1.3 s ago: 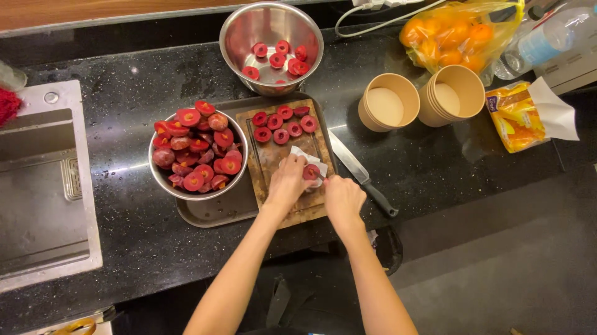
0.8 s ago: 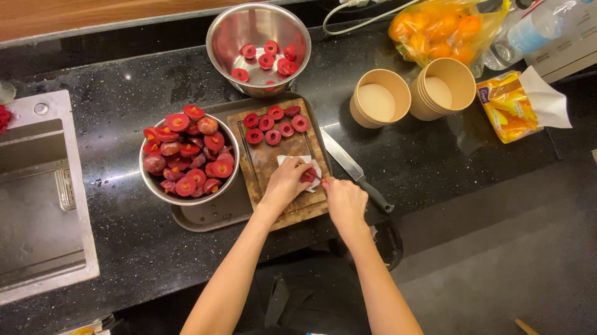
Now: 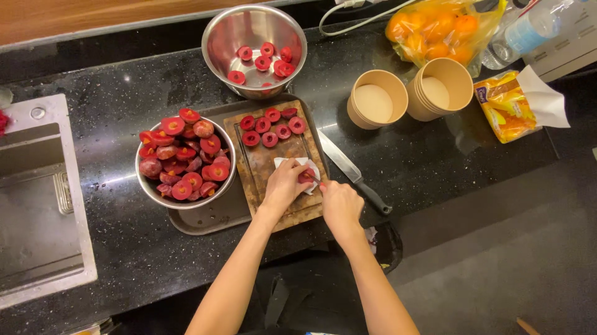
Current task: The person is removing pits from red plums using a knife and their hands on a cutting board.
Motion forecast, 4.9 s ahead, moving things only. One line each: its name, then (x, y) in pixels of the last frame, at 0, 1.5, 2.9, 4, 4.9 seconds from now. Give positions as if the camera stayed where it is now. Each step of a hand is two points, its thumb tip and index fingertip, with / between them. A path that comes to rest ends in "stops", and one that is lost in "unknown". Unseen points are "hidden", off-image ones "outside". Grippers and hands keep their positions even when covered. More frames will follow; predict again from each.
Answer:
small red-handled paring knife: (322, 186) (330, 172) (315, 175) stops
stained white tissue: (308, 172) (300, 174) (294, 180) stops
red plum half: (306, 176) (309, 180) (318, 185) (444, 224) (483, 276)
left hand: (311, 187)/(308, 167) (310, 192)/(309, 178) (316, 192)/(315, 179) (430, 219)/(429, 217) (466, 266)/(469, 261)
right hand: (323, 186)/(331, 193) (333, 180)/(338, 173) (335, 183)/(318, 177) (454, 240)/(460, 218) (488, 289)/(501, 270)

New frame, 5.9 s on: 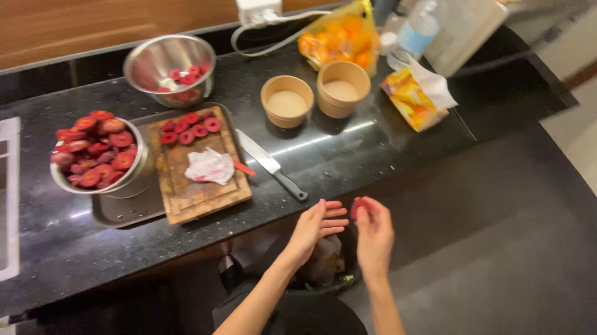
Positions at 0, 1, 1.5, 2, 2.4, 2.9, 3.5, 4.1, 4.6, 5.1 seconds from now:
large black-handled knife: (272, 167) (304, 164) (396, 180) (415, 202) (419, 199) (422, 207) (452, 212) (406, 215) (362, 204) (292, 170)
red plum half: (359, 208) (258, 153) (357, 188) (386, 207) (388, 210) (392, 216) (414, 229) (376, 209) (286, 184) (212, 147)
left hand: (327, 204)/(340, 205) (255, 153)/(263, 152) (357, 185)/(363, 179) (381, 222)/(385, 199) (374, 218)/(384, 207) (382, 231)/(380, 214) (365, 232)/(366, 222) (368, 204)/(378, 195) (295, 190)/(290, 178) (219, 154)/(207, 138)
right hand: (362, 209)/(365, 199) (301, 188)/(307, 176) (366, 203)/(366, 198) (392, 212)/(378, 201) (400, 208)/(376, 200) (394, 215)/(383, 210) (401, 229)/(422, 220) (405, 238)/(411, 217) (357, 233)/(377, 213) (302, 185)/(305, 166)

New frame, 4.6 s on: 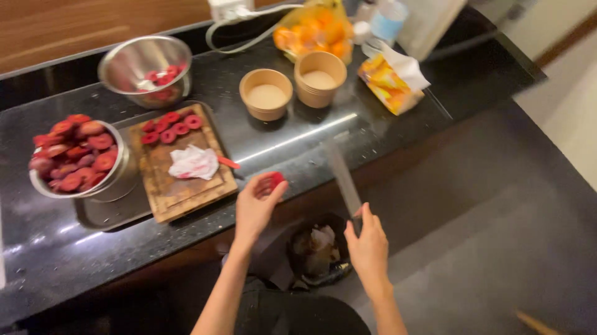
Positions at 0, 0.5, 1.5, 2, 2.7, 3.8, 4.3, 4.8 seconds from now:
small red-handled paring knife: (219, 159) (219, 159) (237, 162) (241, 149) (208, 153) (208, 157) stops
large black-handled knife: (350, 194) (277, 166) (265, 147) stops
stained white tissue: (194, 162) (194, 162) (194, 162) (194, 162) (194, 162) (199, 151) stops
red plum half: (274, 181) (197, 151) (193, 129) stops
red plum half: hidden hidden (84, 135) (205, 163) stops
left hand: (283, 186)/(278, 175) (205, 158)/(191, 143) (100, 137)/(84, 135) (212, 167)/(203, 159) (214, 170)/(203, 156) (213, 168)/(203, 155) (216, 167)/(203, 160) (212, 171)/(197, 155)
right hand: (347, 223)/(366, 202) (291, 182)/(293, 163) (249, 172)/(253, 164) (250, 164)/(253, 157) (223, 164)/(231, 163) (222, 166)/(233, 170) stops

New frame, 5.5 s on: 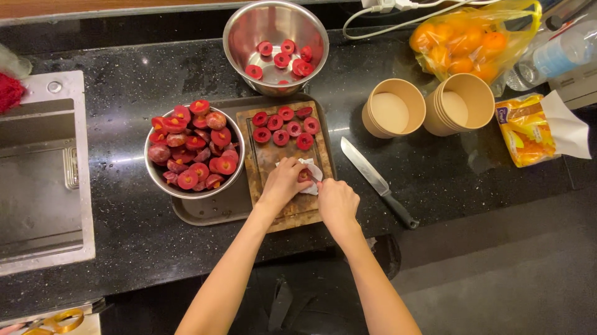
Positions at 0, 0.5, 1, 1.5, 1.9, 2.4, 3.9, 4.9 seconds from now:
stained white tissue: (311, 174) (308, 175) (311, 174) (311, 173) (312, 173) (311, 174) (302, 180) (297, 162)
red plum half: (304, 175) (305, 175) (306, 173) (307, 170) (310, 170) (309, 172) (300, 188) (301, 182)
left hand: (309, 186)/(306, 170) (311, 186)/(305, 170) (308, 184)/(299, 165) (307, 187)/(303, 168) (311, 184)/(303, 168) (306, 187)/(307, 166) (298, 194)/(294, 179) (296, 184)/(289, 174)
right hand: (319, 183)/(326, 191) (318, 187)/(325, 195) (320, 182)/(328, 190) (321, 184)/(328, 193) (321, 184)/(328, 193) (321, 185)/(330, 193) (318, 183)/(324, 175) (301, 184)/(303, 168)

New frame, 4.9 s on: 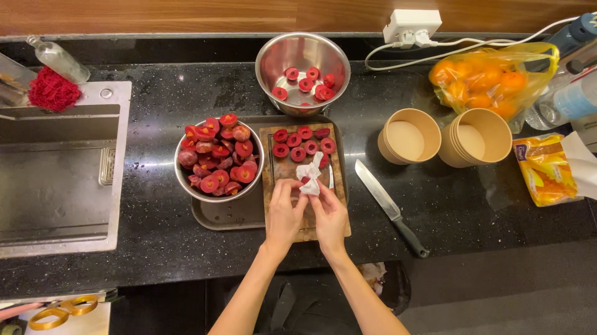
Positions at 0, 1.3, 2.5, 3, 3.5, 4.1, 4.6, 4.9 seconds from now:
small red-handled paring knife: (332, 185) (332, 185) (332, 185) (332, 185) (332, 185) (332, 185) (343, 190) (358, 198)
stained white tissue: (310, 175) (313, 173) (385, 232) (465, 312) (478, 334) hidden hidden hidden
red plum half: (305, 181) (303, 175) (320, 169) stops
red plum half: (244, 174) (244, 174) (244, 174) (244, 174) (244, 174) (244, 174) (244, 174) (256, 177)
left hand: (306, 194)/(301, 185) (299, 183)/(295, 176) (311, 168)/(313, 166) (324, 196)/(327, 201) (396, 275)/(396, 276) (302, 224)/(300, 216) (262, 180)/(253, 162) (266, 187)/(257, 166)
right hand: (311, 195)/(315, 180) (316, 183)/(314, 177) (400, 245)/(396, 233) (489, 333)/(482, 320) outside/(486, 334) (430, 289)/(427, 293) (339, 197)/(349, 193) (355, 203)/(362, 205)

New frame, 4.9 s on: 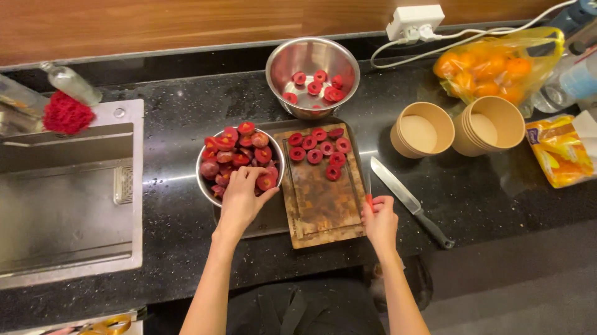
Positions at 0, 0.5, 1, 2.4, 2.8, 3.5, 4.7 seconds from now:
small red-handled paring knife: (368, 196) (351, 200) (346, 198) (339, 195) (344, 194) stops
red plum half: (266, 181) (327, 189) (327, 186) (327, 185) (328, 191) (331, 190) (334, 189)
left hand: (276, 191)/(265, 171) (335, 200)/(325, 180) (330, 195)/(324, 177) (331, 194)/(320, 182) (329, 204)/(331, 178) (332, 201)/(337, 181) (338, 199)/(333, 181)
right hand: (365, 202)/(372, 203) (354, 205)/(356, 204) (348, 203)/(351, 200) (341, 195)/(345, 202) (347, 196)/(349, 198) (352, 196)/(357, 200) (348, 196)/(353, 201)

